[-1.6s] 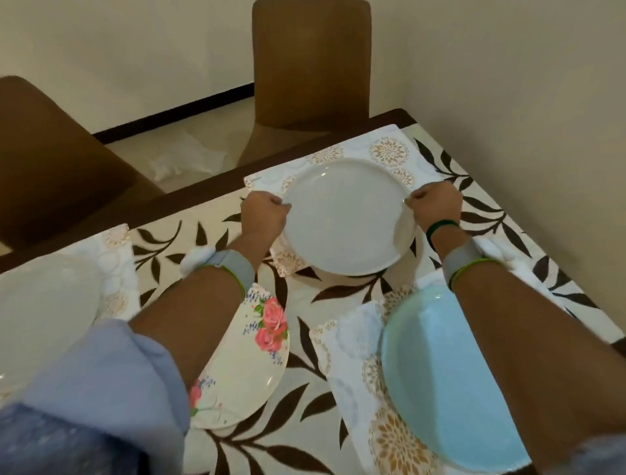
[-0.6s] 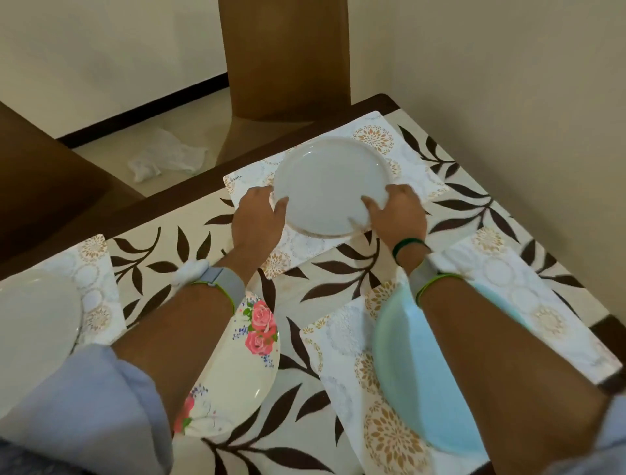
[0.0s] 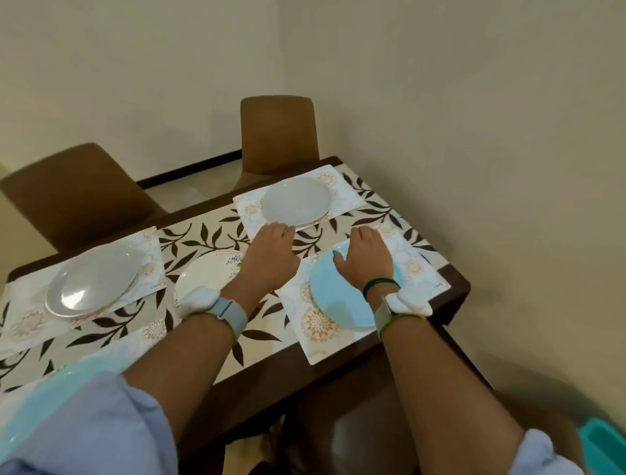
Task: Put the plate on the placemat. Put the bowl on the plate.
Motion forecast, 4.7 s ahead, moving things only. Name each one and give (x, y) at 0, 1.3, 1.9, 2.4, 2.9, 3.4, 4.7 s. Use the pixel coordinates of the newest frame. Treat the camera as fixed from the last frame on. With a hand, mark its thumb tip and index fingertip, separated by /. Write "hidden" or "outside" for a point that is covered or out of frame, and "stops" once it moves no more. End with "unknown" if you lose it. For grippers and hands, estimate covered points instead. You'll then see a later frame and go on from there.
left hand: (290, 256)/(287, 232) outside outside outside outside outside outside
right hand: (337, 252)/(355, 241) outside outside outside outside outside outside

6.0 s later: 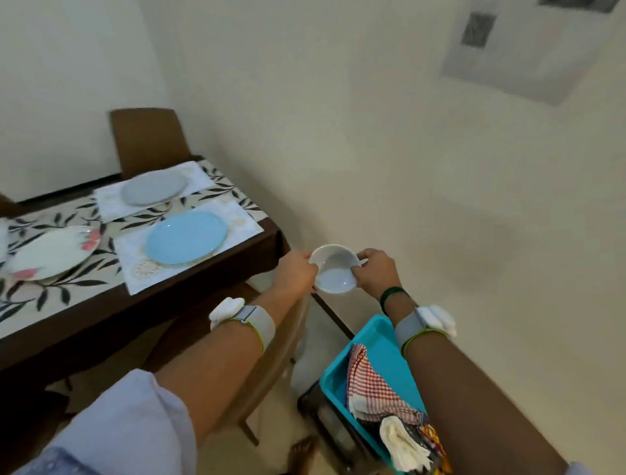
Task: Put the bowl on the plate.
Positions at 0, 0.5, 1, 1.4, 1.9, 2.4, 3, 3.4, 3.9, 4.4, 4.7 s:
small gray bowl: (335, 268) (98, 336) outside outside (42, 289) outside outside stops
small blue bowl: hidden hidden hidden hidden hidden (46, 293) (46, 293) (46, 293) (46, 293) (45, 290) (50, 276)
left hand: (311, 267)/(317, 258) (62, 347)/(59, 341) outside outside (21, 293)/(25, 297) outside outside outside (21, 292)/(16, 301) (19, 298)/(23, 297) (30, 284)/(31, 281)
right hand: (356, 269)/(354, 263) (127, 319)/(130, 318) outside (22, 299)/(25, 299) (62, 276)/(67, 278) outside outside outside (68, 285)/(87, 275) (72, 281)/(76, 284) (76, 262)/(77, 265)

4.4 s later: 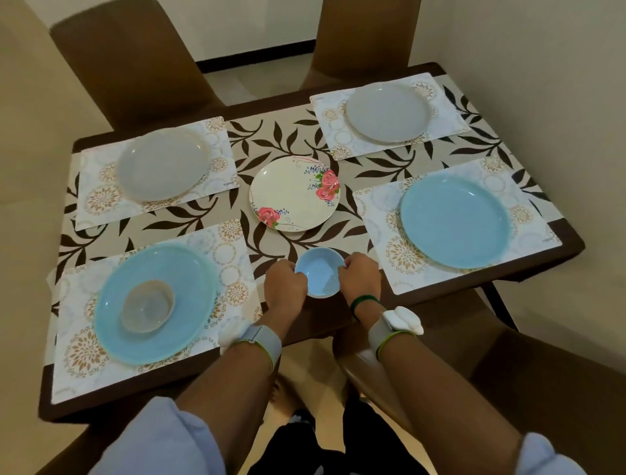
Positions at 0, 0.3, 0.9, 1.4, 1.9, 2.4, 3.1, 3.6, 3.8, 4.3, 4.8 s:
small blue bowl: (320, 271) (328, 257) (455, 215) stops
small blue bowl: hidden (323, 271) (323, 271) (323, 271) (323, 271) (316, 267) (233, 220) (167, 166) (161, 159) stops
left hand: (298, 276)/(299, 273) (311, 262)/(307, 256) (434, 211)/(430, 208) (427, 208)/(418, 204) (308, 262)/(292, 257) (292, 276)/(291, 277) (201, 229)/(204, 225) (145, 176)/(144, 175) (139, 169)/(139, 169) (134, 169)/(131, 170) (222, 227)/(225, 225)
right hand: (346, 267)/(346, 268) (357, 246)/(355, 249) (486, 216)/(482, 213) (486, 209)/(490, 205) (338, 259)/(347, 257) (340, 260)/(339, 258) (254, 211)/(253, 204) (189, 156)/(188, 156) (181, 150)/(183, 149) (177, 148)/(185, 145) (259, 199)/(260, 196)

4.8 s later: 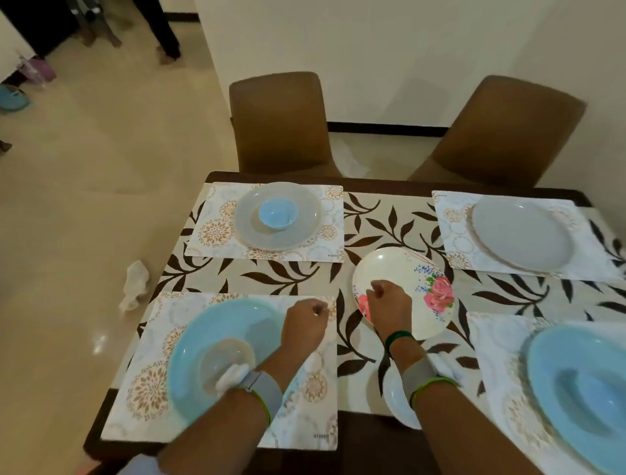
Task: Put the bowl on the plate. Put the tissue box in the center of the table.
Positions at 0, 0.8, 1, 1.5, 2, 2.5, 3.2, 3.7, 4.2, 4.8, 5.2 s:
small gray bowl: (404, 397) (432, 359) (465, 303) (518, 232) stops
left hand: (326, 309)/(327, 306) (411, 352)/(414, 360) (446, 296)/(445, 300) (501, 221)/(496, 223) (503, 210)/(500, 216) (476, 226)/(469, 216) (403, 340)/(400, 296) outside/(496, 474) outside unknown
right hand: (372, 292)/(372, 287) (468, 375)/(469, 367) (503, 317)/(500, 310) (547, 238)/(545, 239) (543, 232)/(539, 241) (522, 248)/(537, 251) (444, 331)/(491, 318) outside outside unknown

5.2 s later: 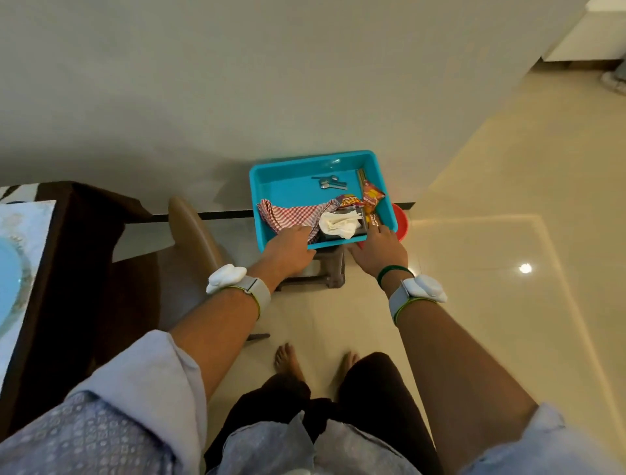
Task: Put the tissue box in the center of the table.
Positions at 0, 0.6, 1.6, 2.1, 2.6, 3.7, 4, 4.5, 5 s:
dark tissue box with white tissues: (341, 224) (341, 222) (291, 174) (57, 252) outside outside outside outside outside
left hand: (314, 249)/(309, 230) (315, 226)/(318, 222) (271, 186)/(269, 174) (46, 276)/outside outside outside outside outside outside
right hand: (350, 244)/(370, 234) (366, 207)/(366, 210) (322, 160)/(317, 162) (113, 251)/(121, 248) outside outside outside outside outside

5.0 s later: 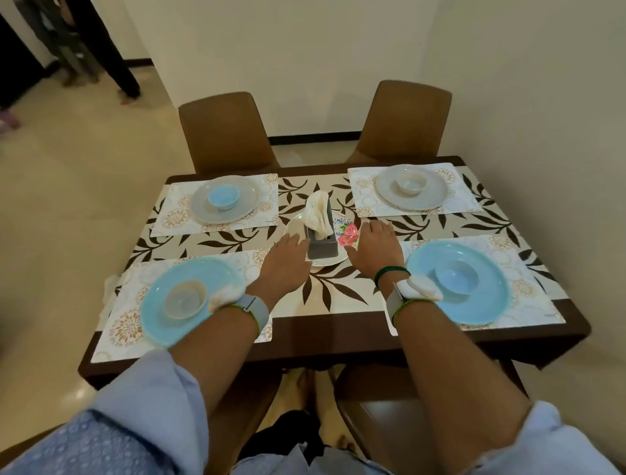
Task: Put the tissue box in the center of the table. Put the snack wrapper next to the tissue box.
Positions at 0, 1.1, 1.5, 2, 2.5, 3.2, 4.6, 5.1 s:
red and orange snack packets: outside outside outside outside outside outside outside (350, 372)
left hand: (309, 260)/(307, 238) outside outside outside outside outside outside (339, 387)/(319, 331)
right hand: (348, 247)/(366, 232) outside outside outside outside outside outside (365, 374)/(376, 357)

